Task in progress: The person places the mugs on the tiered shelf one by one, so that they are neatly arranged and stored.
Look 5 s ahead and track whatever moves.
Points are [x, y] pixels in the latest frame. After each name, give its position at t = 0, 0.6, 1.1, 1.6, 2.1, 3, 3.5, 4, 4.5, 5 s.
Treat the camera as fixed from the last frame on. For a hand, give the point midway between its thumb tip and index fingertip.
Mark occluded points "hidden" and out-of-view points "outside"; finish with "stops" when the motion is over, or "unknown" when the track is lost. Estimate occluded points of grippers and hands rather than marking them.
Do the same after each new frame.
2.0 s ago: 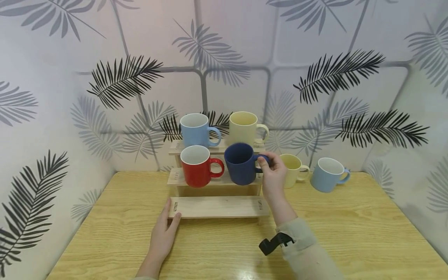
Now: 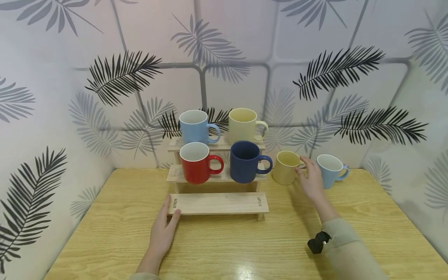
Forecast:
pale yellow mug: [286, 167] [286, 167] [284, 169] [285, 171] [286, 174] [286, 182] [292, 174] [266, 179] [223, 191] [201, 194]
right hand: [293, 161] [298, 160] [294, 165] [292, 169] [291, 174] [296, 177] [306, 169] [285, 172] [242, 182] [219, 183]

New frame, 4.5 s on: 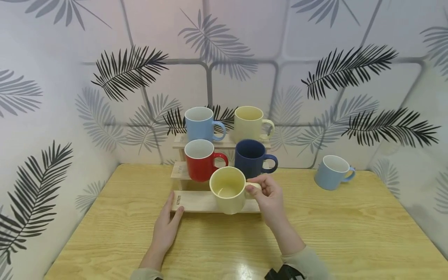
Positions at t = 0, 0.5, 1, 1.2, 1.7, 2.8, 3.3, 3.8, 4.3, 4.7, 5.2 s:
pale yellow mug: [228, 190] [205, 193] [197, 196] stops
right hand: [247, 181] [223, 182] [215, 184] [215, 184] [218, 186] [234, 195] [264, 197] [301, 182] [328, 167] [341, 164] [342, 165]

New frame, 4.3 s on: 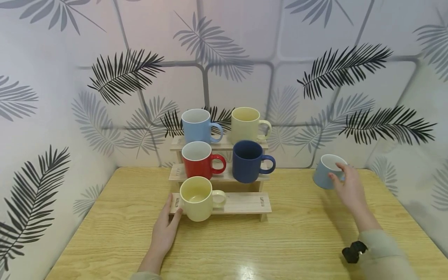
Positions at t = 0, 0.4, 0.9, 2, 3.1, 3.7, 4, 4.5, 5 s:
light blue mug: [328, 171] [328, 171] [330, 171] [326, 175] [308, 190] [294, 196] [279, 198] [254, 198] [246, 196]
right hand: [326, 166] [339, 163] [340, 164] [332, 177] [315, 182] [306, 188] [292, 189] [268, 188] [261, 186]

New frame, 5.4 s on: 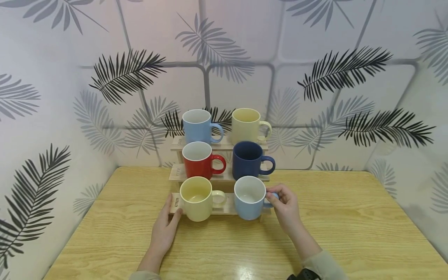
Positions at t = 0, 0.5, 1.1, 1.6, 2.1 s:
right hand: [264, 189] [266, 191] [282, 188] stops

